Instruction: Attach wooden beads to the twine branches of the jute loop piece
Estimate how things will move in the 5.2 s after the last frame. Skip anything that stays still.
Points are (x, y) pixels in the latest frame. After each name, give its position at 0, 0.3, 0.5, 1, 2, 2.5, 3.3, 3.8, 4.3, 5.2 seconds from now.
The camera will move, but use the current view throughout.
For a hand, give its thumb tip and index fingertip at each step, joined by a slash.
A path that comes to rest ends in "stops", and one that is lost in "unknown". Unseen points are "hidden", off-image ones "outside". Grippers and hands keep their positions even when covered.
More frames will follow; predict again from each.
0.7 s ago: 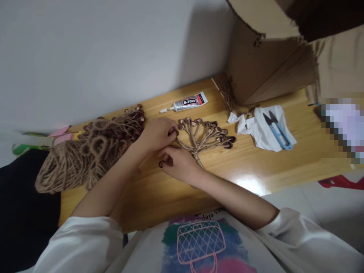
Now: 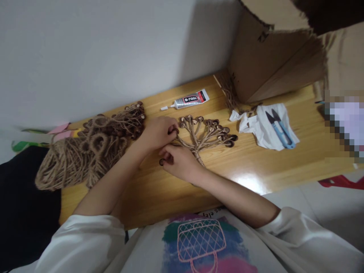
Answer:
jute loop piece with beaded twine branches: (196, 146) (196, 146) (196, 145) (196, 146) (195, 145) (188, 147) (186, 148) (187, 148) stops
left hand: (173, 132)/(177, 132) (174, 130)/(176, 130) (172, 130)/(175, 127) (175, 133)/(176, 135) (152, 141)/(155, 142) (163, 164)/(165, 158) stops

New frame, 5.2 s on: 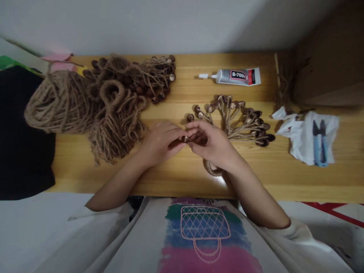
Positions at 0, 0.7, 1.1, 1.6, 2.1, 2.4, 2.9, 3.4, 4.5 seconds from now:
jute loop piece with beaded twine branches: (224, 133) (226, 133) (227, 132) (226, 132) (222, 131) (226, 130) (229, 130) (226, 129) (236, 129)
left hand: (186, 142)/(189, 138) (185, 143)/(187, 136) (185, 143)/(186, 137) (186, 144)/(186, 133) (204, 104)/(214, 102) (202, 108)/(211, 107) (200, 112)/(205, 111) (194, 108)/(206, 107) (212, 116)/(210, 112)
right hand: (190, 144)/(184, 129) (233, 128)/(232, 113) (242, 122)/(241, 113) (239, 123)/(237, 115) (232, 125)/(225, 124) (223, 137)/(218, 134) (228, 127)/(218, 128) (211, 118)/(207, 104) (223, 121)/(222, 107)

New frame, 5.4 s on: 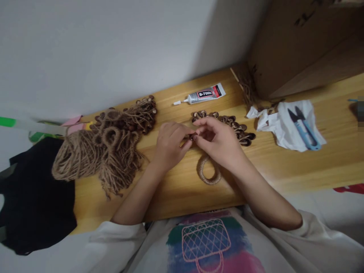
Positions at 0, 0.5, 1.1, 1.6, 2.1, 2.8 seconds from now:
right hand: (195, 137)/(192, 127) (196, 138)/(193, 125) (202, 142)/(193, 135) (204, 143)/(194, 136) stops

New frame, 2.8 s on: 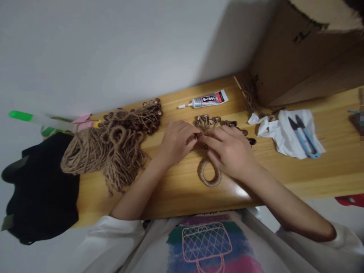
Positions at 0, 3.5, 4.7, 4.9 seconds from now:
left hand: (196, 136)/(198, 135) (154, 236)/(153, 236) (178, 156)/(179, 152) (178, 157)/(179, 153)
right hand: (208, 145)/(199, 140) (244, 220)/(251, 227) (188, 151)/(181, 149) (184, 152)/(179, 149)

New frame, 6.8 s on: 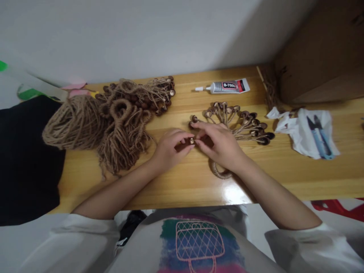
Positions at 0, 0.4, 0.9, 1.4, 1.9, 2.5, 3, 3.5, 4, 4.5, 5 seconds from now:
left hand: (193, 145)/(195, 138) (194, 145)/(195, 139) (194, 146)/(195, 140) (195, 145)/(196, 140) (194, 146)/(195, 140) (194, 145)/(194, 141) (193, 147)/(194, 141) (195, 148)/(196, 143) (194, 147)/(195, 143) (195, 147)/(196, 141) (207, 142)/(204, 132)
right hand: (197, 140)/(190, 127) (197, 141)/(190, 128) (197, 142)/(190, 128) (196, 141)/(190, 128) (196, 141)/(190, 127) (197, 143)/(190, 129) (195, 143)/(190, 130) (196, 144)/(191, 130) (198, 144)/(191, 131) (196, 143)/(192, 129) (201, 135)/(198, 121)

